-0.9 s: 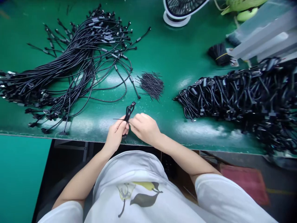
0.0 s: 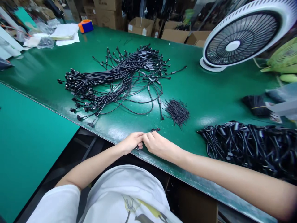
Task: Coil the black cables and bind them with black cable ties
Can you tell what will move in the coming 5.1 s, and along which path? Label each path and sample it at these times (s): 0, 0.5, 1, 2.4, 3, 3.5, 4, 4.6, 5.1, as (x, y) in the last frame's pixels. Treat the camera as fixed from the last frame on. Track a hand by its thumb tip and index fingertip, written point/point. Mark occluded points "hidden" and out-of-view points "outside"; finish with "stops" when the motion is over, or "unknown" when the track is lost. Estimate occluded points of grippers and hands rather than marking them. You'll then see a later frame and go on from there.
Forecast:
black cable: (146, 138) (144, 126) (144, 133) (146, 129) (179, 127) outside hidden hidden hidden
black cable: hidden hidden hidden hidden hidden hidden (141, 101) (158, 69) (154, 34)
left hand: (152, 136)/(149, 140) (142, 125)/(145, 122) (139, 126)/(148, 136) (146, 131)/(149, 126) (136, 119)/(136, 110) unknown
right hand: (149, 140)/(147, 145) (144, 126)/(146, 133) (144, 135)/(147, 142) (142, 134)/(144, 135) (182, 136)/(183, 129) outside (237, 127)/(243, 111) outside unknown

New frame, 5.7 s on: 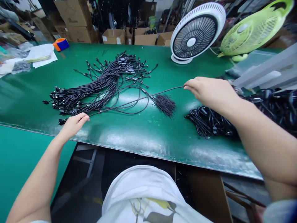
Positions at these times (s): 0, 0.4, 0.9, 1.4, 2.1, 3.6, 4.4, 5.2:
black cable: (139, 100) (140, 132) (124, 118) (143, 131) (141, 134) (147, 132) (149, 127) (145, 140)
left hand: (88, 117)/(88, 121) (135, 138)/(141, 136) (105, 120)/(111, 121) (140, 135)/(143, 140) (149, 145)/(143, 142) (149, 134)/(148, 140) (150, 131)/(150, 129) (147, 139)/(148, 140)
right hand: (185, 88)/(185, 88) (147, 131)/(149, 132) (167, 125)/(163, 124) (150, 128)/(147, 128) (150, 120)/(141, 124) (179, 104)/(176, 105) (153, 136)/(150, 137) (148, 137)/(151, 139)

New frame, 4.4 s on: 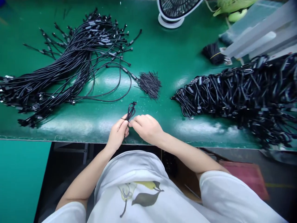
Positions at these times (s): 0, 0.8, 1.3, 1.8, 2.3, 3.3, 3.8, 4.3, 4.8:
black cable: (129, 116) (125, 131) (122, 119) (125, 118) (122, 122) (155, 109) (178, 106) (175, 99) hidden
black cable: hidden hidden hidden hidden hidden hidden hidden (89, 91) (83, 95)
left hand: (130, 120)/(131, 117) (127, 130)/(127, 131) (119, 123)/(126, 125) (124, 129)/(130, 134) (125, 124)/(127, 125) (104, 111)/(106, 107) (65, 95)/(64, 93) (67, 88)/(69, 88) (81, 102)/(83, 102)
right hand: (133, 125)/(131, 126) (127, 128)/(131, 129) (124, 113)/(127, 119) (127, 115)/(128, 121) (126, 123)/(127, 128) (160, 116)/(157, 113) (176, 110)/(175, 107) (180, 105)/(179, 105) (87, 90)/(82, 85)

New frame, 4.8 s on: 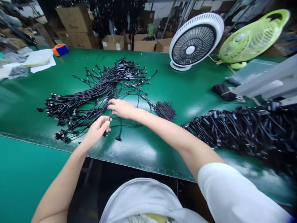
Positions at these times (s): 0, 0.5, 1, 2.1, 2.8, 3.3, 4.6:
black cable: (110, 115) (82, 69) hidden (123, 146) (129, 139) (138, 151) (147, 159)
left hand: (110, 121)/(110, 121) (63, 128)/(68, 135) unknown
right hand: (114, 111)/(110, 107) (82, 61)/(84, 66) (121, 122)/(125, 124) (144, 160)/(140, 161) (138, 134)/(138, 139) (140, 132)/(132, 140) (152, 157)/(153, 155)

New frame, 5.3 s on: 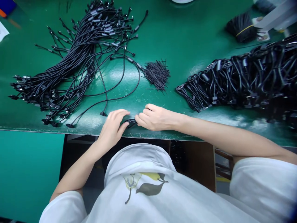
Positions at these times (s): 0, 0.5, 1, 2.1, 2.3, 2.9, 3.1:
black cable: (130, 123) (132, 128) (140, 126) (125, 114) (115, 121) (123, 130) (121, 137)
left hand: (129, 123)/(131, 119) (138, 132)/(135, 133) (136, 127)/(135, 133) (122, 120)/(127, 115) (115, 124)/(124, 120) (126, 126)/(125, 132) (129, 128)/(127, 131)
right hand: (137, 123)/(142, 125) (138, 126)/(139, 126) (142, 119)/(141, 116) (124, 123)/(125, 123) (125, 125)/(122, 125) (127, 136)/(124, 133) (129, 132)/(123, 131)

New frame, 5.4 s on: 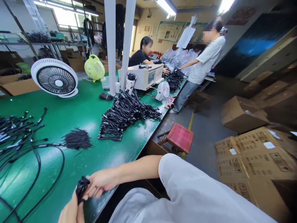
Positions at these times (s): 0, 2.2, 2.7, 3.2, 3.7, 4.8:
black cable: hidden hidden hidden hidden (33, 203) outside

